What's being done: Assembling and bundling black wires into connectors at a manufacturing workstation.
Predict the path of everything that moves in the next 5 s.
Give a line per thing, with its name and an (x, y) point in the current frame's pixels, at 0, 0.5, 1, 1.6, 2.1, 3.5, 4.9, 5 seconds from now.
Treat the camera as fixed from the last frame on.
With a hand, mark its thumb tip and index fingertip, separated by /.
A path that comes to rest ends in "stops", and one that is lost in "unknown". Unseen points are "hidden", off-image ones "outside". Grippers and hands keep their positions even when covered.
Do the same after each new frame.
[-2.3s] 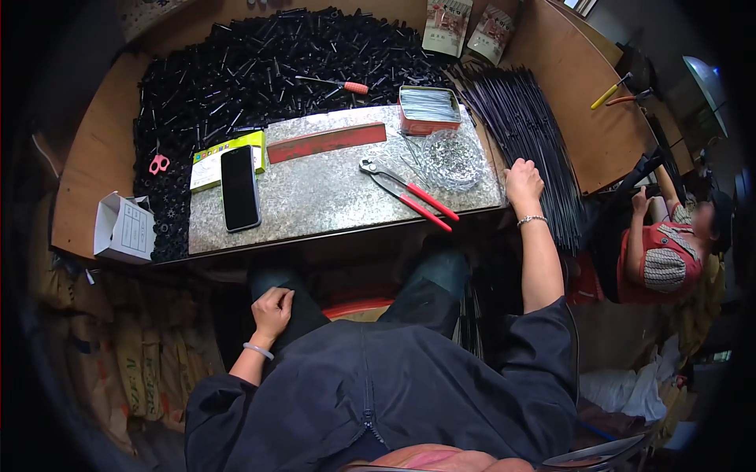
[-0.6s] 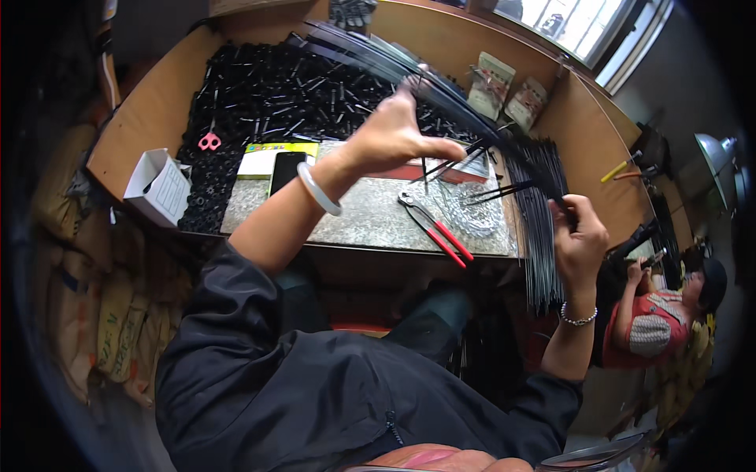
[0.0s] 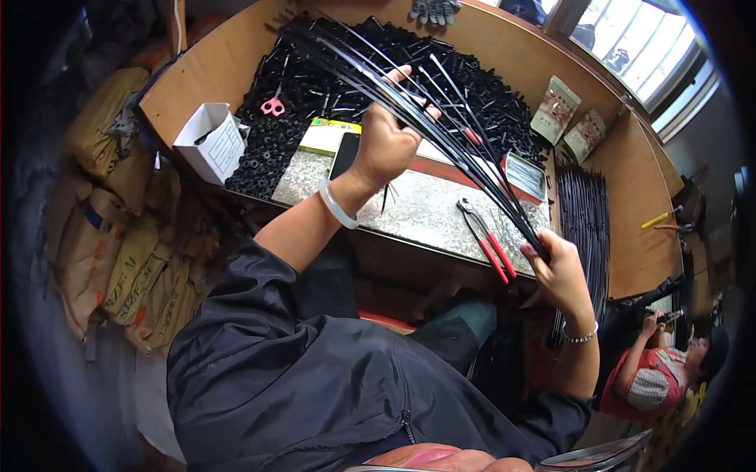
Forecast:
bundle of black umbrella ribs: (428, 127) (399, 117) (383, 118) (400, 111) (409, 126) (427, 142) (431, 233) (427, 240)
left hand: (436, 115)/(412, 73) (401, 103)/(368, 62) (390, 97)/(369, 67) (403, 92)/(408, 79) (415, 120)/(430, 110) (439, 137)/(448, 117) (444, 246)/(450, 238) (436, 254)/(445, 248)
right hand: (525, 247)/(541, 251) (559, 259)/(552, 261) (619, 248)/(606, 254) (551, 210)/(540, 210) (531, 215)/(517, 217) (456, 262)/(445, 236) (426, 268)/(427, 265) (423, 274)/(430, 269)

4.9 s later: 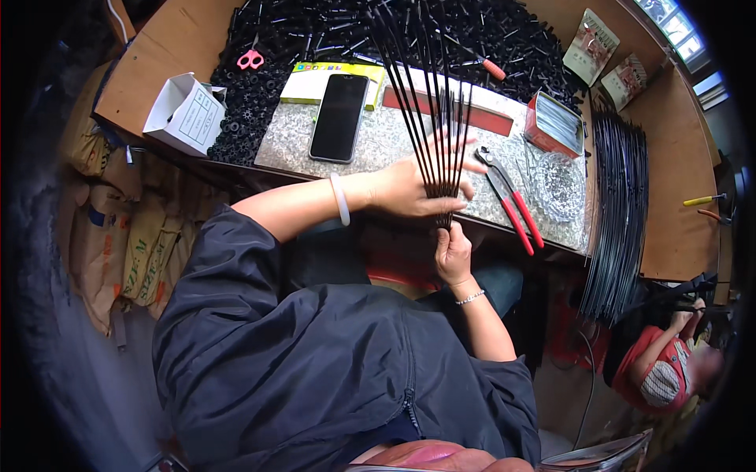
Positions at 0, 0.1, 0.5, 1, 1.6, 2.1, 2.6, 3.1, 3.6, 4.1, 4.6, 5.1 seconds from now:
bundle of black umbrella ribs: (442, 189) (438, 196) (435, 202) (435, 200) (429, 200) (434, 202) (437, 198) (430, 191) (432, 187) (431, 178) (416, 185) (417, 183)
single black umbrella rib: hidden hidden hidden hidden (435, 143) (439, 137) (431, 136) (439, 147) (449, 149) (644, 249) (543, 318) (462, 327)
left hand: (456, 209)/(463, 199) (446, 218)/(458, 210) (422, 220)/(466, 220) (425, 218)/(465, 219) (421, 225)/(423, 147) (423, 223)/(448, 201) (418, 222)/(450, 198) (430, 219)/(443, 177) (431, 217)/(445, 177) (422, 216)/(439, 177) (422, 210)/(456, 204) (417, 209)/(443, 204)
right hand: (437, 228)/(439, 225) (435, 236)/(443, 228) (506, 156)/(511, 147) (439, 126)/(452, 133) (442, 127)/(465, 114) (438, 130)/(455, 115) (421, 138)/(436, 146) (482, 98)/(451, 107) (453, 106)/(449, 109) unknown

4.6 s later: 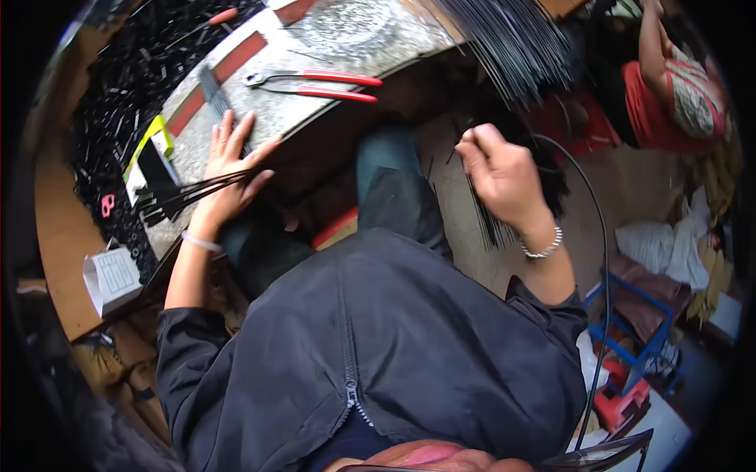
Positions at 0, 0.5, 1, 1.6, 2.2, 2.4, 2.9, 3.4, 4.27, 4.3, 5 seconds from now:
bundle of black umbrella ribs: (242, 159) (245, 156) (246, 148) (242, 151) (249, 154) (248, 161) (262, 145) (268, 155) (268, 151) (269, 150) (276, 159)
single black umbrella rib: (463, 147) (446, 210) hidden hidden hidden hidden hidden hidden hidden hidden hidden
single black umbrella rib: hidden hidden hidden outside (277, 52) (253, 115) (286, 138) hidden hidden hidden hidden
left hand: (265, 170)/(277, 138) (263, 173)/(274, 149) (268, 171)/(279, 146) (274, 169)/(282, 142) (271, 166)/(244, 120) (268, 169)/(220, 122) (280, 171)/(280, 138) (179, 155)/(141, 161) (262, 177)/(270, 138) (265, 172)/(279, 138) (266, 164)/(288, 138)
right hand: (463, 144)/(469, 144) (441, 205)/(454, 204) (503, 6)/(512, 8) outside (273, 64)/(270, 64) (290, 131)/(284, 123) (306, 175)/(308, 164) (298, 18)/(306, 13) outside outside (230, 49)/(234, 43)

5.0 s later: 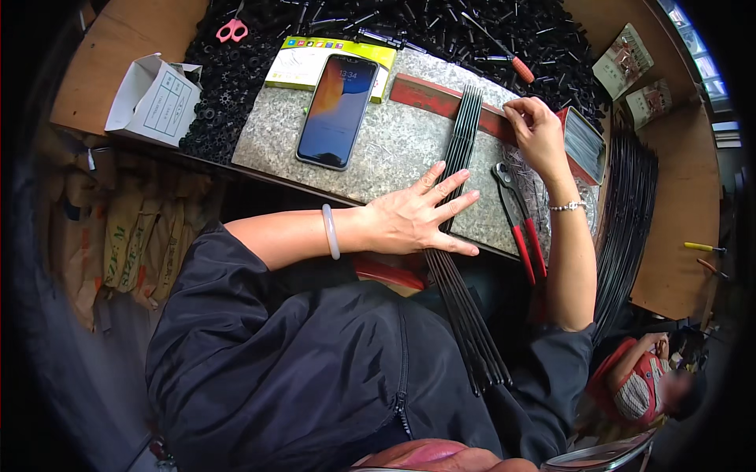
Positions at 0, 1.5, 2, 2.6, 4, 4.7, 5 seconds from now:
thin silver wire: (496, 111) (487, 106) (482, 102) (478, 101) hidden hidden (488, 104)
right hand: (508, 109)/(512, 107) (499, 106)/(502, 105) (495, 103)/(498, 103) (490, 101)/(491, 103) (535, 82)/(539, 78) (518, 101)/(519, 101) (496, 95)/(499, 100)

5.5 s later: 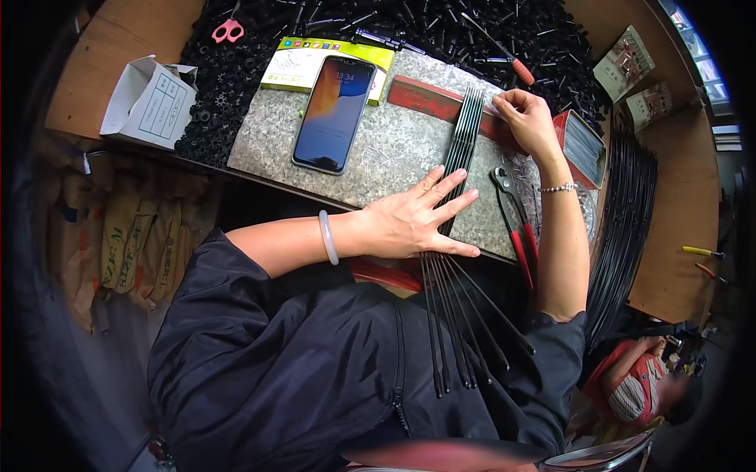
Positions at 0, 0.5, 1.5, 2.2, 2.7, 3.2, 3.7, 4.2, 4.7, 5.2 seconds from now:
bundle of black umbrella ribs: (440, 235) (440, 235) (440, 238) (459, 268) (460, 277) (457, 274) (455, 268) (453, 265) (446, 233) (483, 363)
thin silver wire: hidden hidden hidden (527, 325) (520, 336) (510, 329) (497, 339) (483, 340) (504, 278) (603, 440)
right hand: (495, 99)/(497, 105) (487, 97)/(485, 96) (581, 150)/(584, 149) (548, 325)/(557, 334) (531, 340)/(543, 348) (526, 332)/(534, 338) (509, 337)/(517, 347) (495, 345)/(510, 350) (419, 279)/(443, 256) (577, 409)/(562, 382)

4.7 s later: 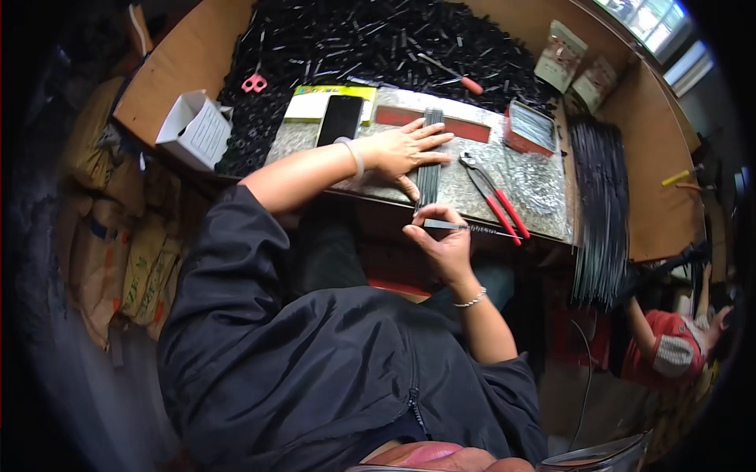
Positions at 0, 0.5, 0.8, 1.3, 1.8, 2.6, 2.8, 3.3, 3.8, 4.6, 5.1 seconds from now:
bundle of black umbrella ribs: (426, 203) (476, 281) (390, 198) (435, 257) (416, 306) (423, 296) (427, 294) (413, 313) (402, 326) stops
thin silver wire: hidden hidden hidden hidden hidden (457, 229) (462, 232) (450, 240) (443, 246) stops
thin silver wire: (484, 230) (641, 339) hidden hidden hidden (452, 218) (458, 221) (444, 230) (441, 241) stops
long black plastic umbrella runner: hidden hidden hidden hidden hidden hidden hidden (379, 192) (382, 209) stops
short black plastic notched cap: hidden hidden hidden hidden hidden hidden hidden (399, 196) (408, 223) (416, 222) (418, 220)
left hand: (410, 202)/(446, 157) (426, 255)/(427, 249) (434, 244)/(416, 225) (478, 273)/(484, 136) (458, 283)/(496, 246) (428, 101)/(427, 89) (433, 93)/(429, 83) (406, 204)/(415, 210) (404, 216)/(421, 222) (412, 215)/(426, 207) (414, 216)/(424, 219)
right hand: (409, 232)/(424, 211) (593, 314)/(563, 289) (447, 260)/(479, 233) (400, 264)/(395, 260) (446, 246)/(432, 240) (447, 229)/(423, 238) (454, 229)/(428, 237) (442, 251)/(429, 254) (426, 261)/(416, 264) stops

